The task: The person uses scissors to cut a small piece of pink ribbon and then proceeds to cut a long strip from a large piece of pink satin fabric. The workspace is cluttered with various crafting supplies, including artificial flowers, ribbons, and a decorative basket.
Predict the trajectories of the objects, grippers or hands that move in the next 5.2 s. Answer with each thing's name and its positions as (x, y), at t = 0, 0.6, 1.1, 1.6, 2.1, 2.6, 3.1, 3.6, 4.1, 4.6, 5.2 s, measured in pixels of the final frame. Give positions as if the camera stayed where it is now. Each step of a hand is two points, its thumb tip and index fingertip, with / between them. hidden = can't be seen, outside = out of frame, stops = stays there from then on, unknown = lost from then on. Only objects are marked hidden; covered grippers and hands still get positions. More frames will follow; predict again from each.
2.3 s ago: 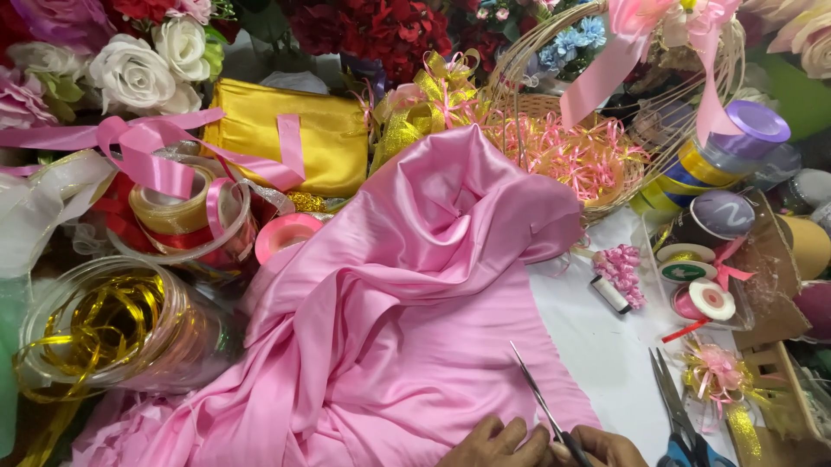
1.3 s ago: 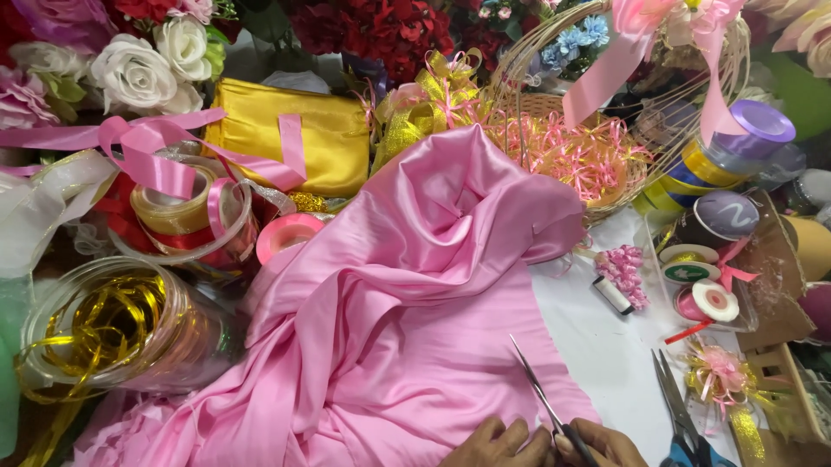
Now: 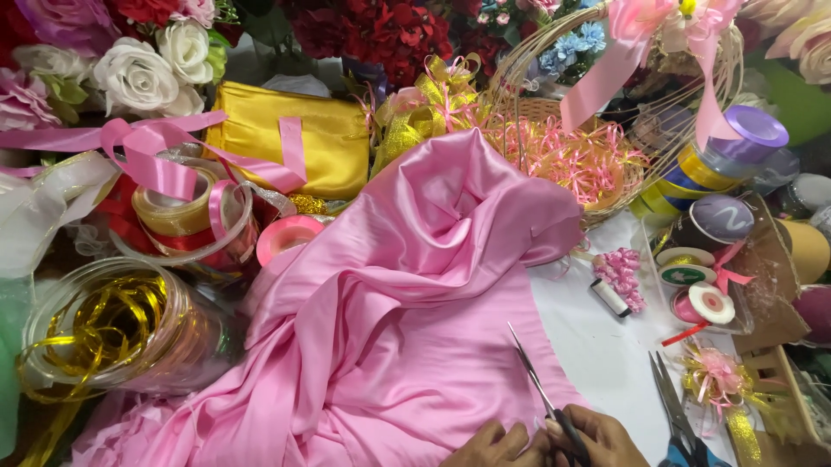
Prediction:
black-handled scissors: (548, 405) (543, 396) (554, 398) (662, 431) outside outside (635, 444) (600, 392) (583, 379) (585, 384) (577, 377)
left hand: (538, 450)/(550, 445) (537, 447)/(544, 445) (542, 447)/(547, 445) (516, 460)/(521, 417) (447, 407)/(460, 371) (397, 358)/(430, 335) (466, 400)/(476, 359) (486, 380)/(487, 349) (523, 444)/(536, 431) (523, 441)/(532, 429) (515, 432)/(525, 422)
right hand: (543, 425)/(562, 445) (537, 412)/(561, 434) (560, 420)/(571, 435) outside/(637, 446) outside outside (534, 432)/(558, 434) (615, 418)/(636, 416) (602, 401)/(614, 397) (604, 408)/(618, 401) (598, 404)/(614, 386)

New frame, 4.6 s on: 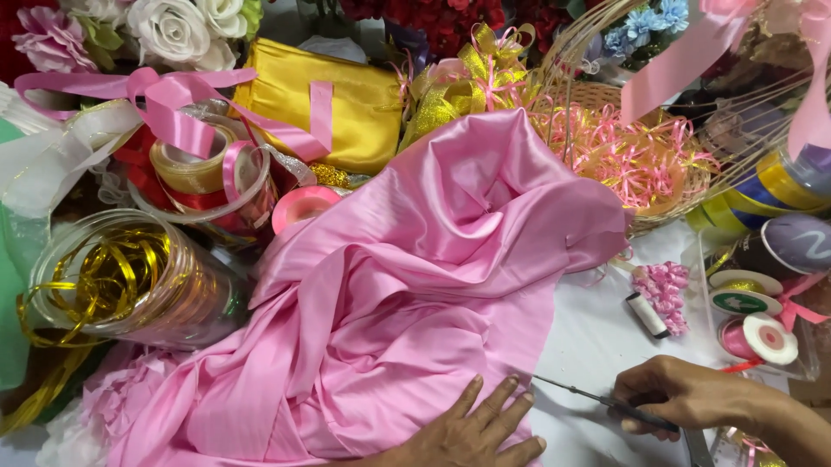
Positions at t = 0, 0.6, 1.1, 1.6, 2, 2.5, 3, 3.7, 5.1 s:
black-handled scissors: (602, 400) (595, 391) (597, 390) (597, 393) (596, 391) (597, 390) (594, 391) (593, 393) (586, 393)
left hand: (525, 448)/(536, 438) (518, 437)/(530, 429) (521, 435)/(527, 427) (520, 435)/(524, 427) (520, 435)/(526, 428) (518, 436)/(525, 428) (516, 437)/(525, 427) (516, 437)/(526, 427) (454, 350)/(444, 355)
right hand: (620, 429)/(638, 425) (614, 423)/(636, 407) (614, 418)/(643, 401) (614, 424)/(640, 405) (616, 419)/(642, 403) (619, 412)/(645, 399) (615, 415)/(641, 408) (607, 422)/(633, 405) (605, 420)/(638, 410)

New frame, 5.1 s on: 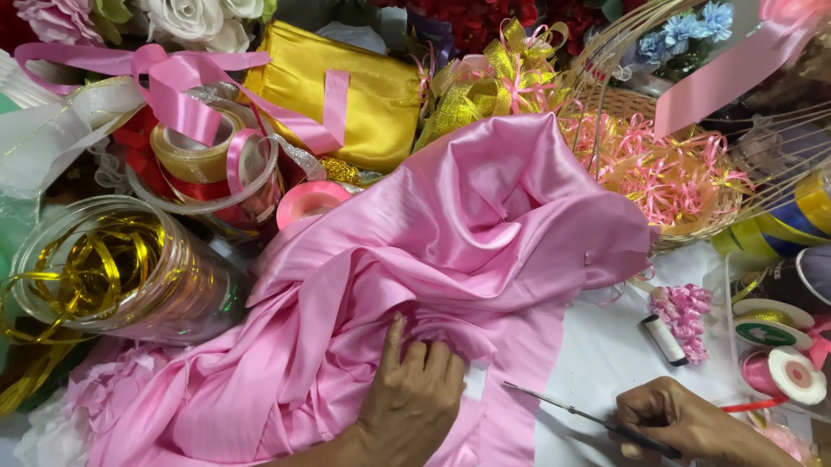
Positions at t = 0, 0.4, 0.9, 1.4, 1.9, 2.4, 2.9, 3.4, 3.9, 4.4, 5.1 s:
black-handled scissors: (595, 419) (593, 415) (586, 417) (586, 419) stops
left hand: (460, 368)/(449, 372) (516, 449)/(528, 446) (511, 455)/(526, 447) (509, 457)/(525, 446) (506, 458)/(528, 445) (510, 448)/(528, 444) (511, 453)/(526, 446) (507, 449)/(528, 443) (513, 445)/(528, 441) (507, 448)/(532, 442) (510, 446)/(524, 443)
right hand: (613, 449)/(649, 442) (609, 444)/(642, 439) (609, 446)/(634, 437) (600, 450)/(640, 437) (594, 447)/(639, 430) (590, 450)/(632, 433) (595, 450)/(644, 437) (594, 443)/(643, 425) (591, 444)/(634, 427) (590, 437)/(640, 421) (595, 443)/(637, 431)

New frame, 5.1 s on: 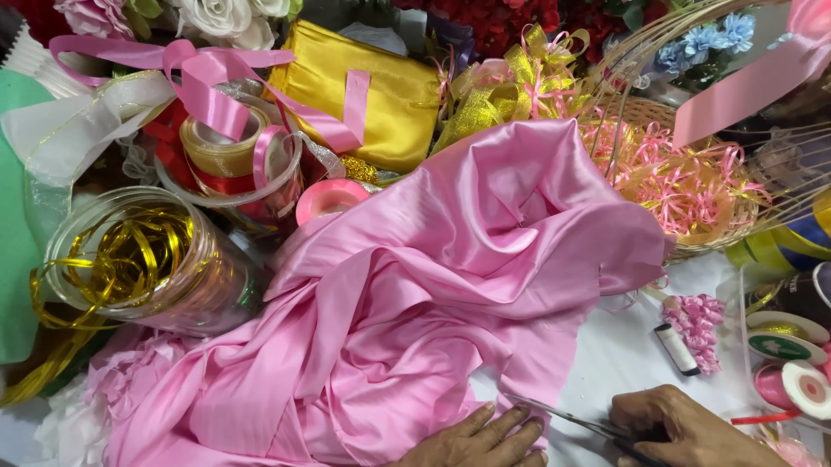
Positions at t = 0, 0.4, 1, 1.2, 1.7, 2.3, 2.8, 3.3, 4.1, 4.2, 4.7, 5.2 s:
black-handled scissors: (591, 425) (588, 421) (583, 420) (594, 420) (600, 428) (650, 441) (628, 441) (621, 434) (608, 423) (610, 423) (601, 418) (599, 422)
large pink satin fabric: (428, 304) (427, 303) (428, 303) (428, 306) (436, 318) (452, 341) (447, 339) (448, 326) (444, 325) (445, 325) (444, 321) (436, 311)
pink satin strip: (530, 441) (528, 440) (529, 441) (533, 452) (544, 452) outside outside (523, 464) (520, 465) (520, 464) (512, 461) (506, 449)
left hand: (521, 450)/(535, 447) (520, 452)/(536, 448) (515, 453)/(537, 447) (530, 444)/(537, 434) (547, 412)/(545, 351) (597, 362)/(589, 325) (600, 379)/(557, 389) (579, 363)/(543, 378) (597, 392)/(575, 401) (595, 392)/(584, 402) (589, 392)/(580, 401) (577, 388)/(580, 387)
right hand: (606, 450)/(649, 439) (600, 446)/(648, 434) (609, 440)/(642, 429) (616, 456)/(647, 433) (626, 465)/(636, 457) outside/(596, 437) (615, 456)/(573, 432) (613, 454)/(565, 430) (622, 453)/(581, 427) (622, 449)/(579, 431) (608, 441)/(574, 424) (608, 441)/(582, 432)

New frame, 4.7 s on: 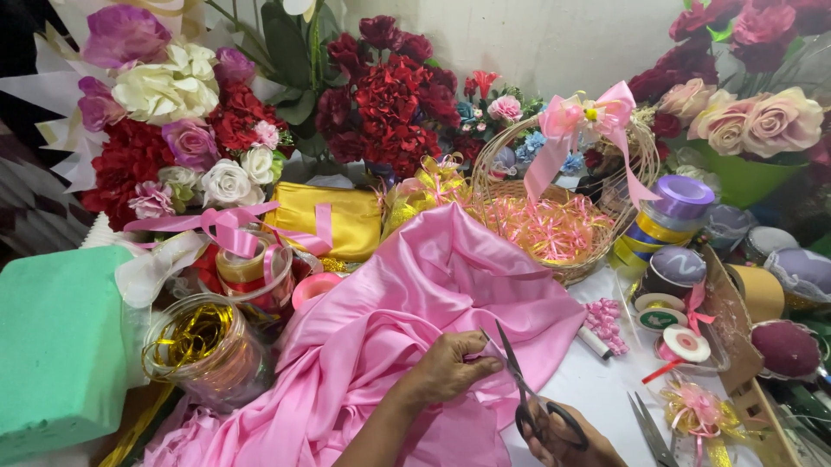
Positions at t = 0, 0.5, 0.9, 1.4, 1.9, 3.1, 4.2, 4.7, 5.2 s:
black-handled scissors: (523, 385) (521, 387) (527, 387) (568, 361) (573, 371) (597, 371) stops
large pink satin fabric: (400, 341) (396, 340) (402, 337) (403, 333) (402, 339) (404, 344) (415, 346) (424, 344) (433, 342)
pink satin strip: (467, 428) (467, 429) (473, 427) (476, 427) (466, 418) (491, 435) (524, 456) (510, 457) (511, 461)
left hand: (503, 363)/(500, 372) (502, 368)/(505, 368) (503, 366)/(485, 377) (503, 360)/(484, 375) (480, 328)/(471, 346) (534, 384)/(527, 375) (482, 358)/(485, 335) (474, 323)/(461, 324) (437, 225)/(430, 208)
right hand: (548, 414)/(529, 416) (548, 414)/(534, 419) (543, 413)/(535, 423) (573, 394)/(554, 403) (581, 403)/(611, 389) (520, 415)/(514, 404) (587, 379)/(579, 380) (512, 431)/(500, 405) (510, 434)/(504, 405)

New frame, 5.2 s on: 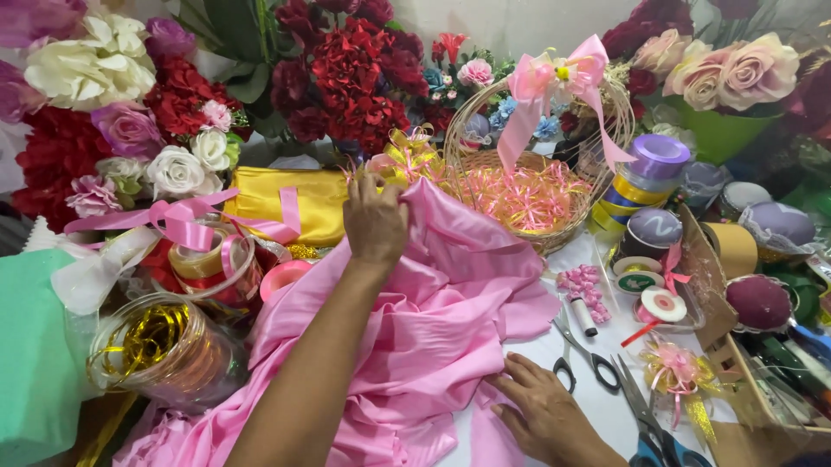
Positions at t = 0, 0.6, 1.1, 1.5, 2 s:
large pink satin fabric: (409, 324) (332, 287) (367, 331) (362, 332) (337, 324)
pink satin strip: (493, 435) (492, 435) (492, 439) (493, 443) (518, 444)
left hand: (406, 203)/(396, 185) (44, 41)/(64, 44) (378, 293)/(362, 254) (342, 269)/(343, 283) (429, 327)/(438, 293)
right hand: (492, 409)/(485, 380) (491, 408)/(481, 379) (491, 409)/(481, 378) (495, 408)/(483, 380) (514, 409)/(497, 384)

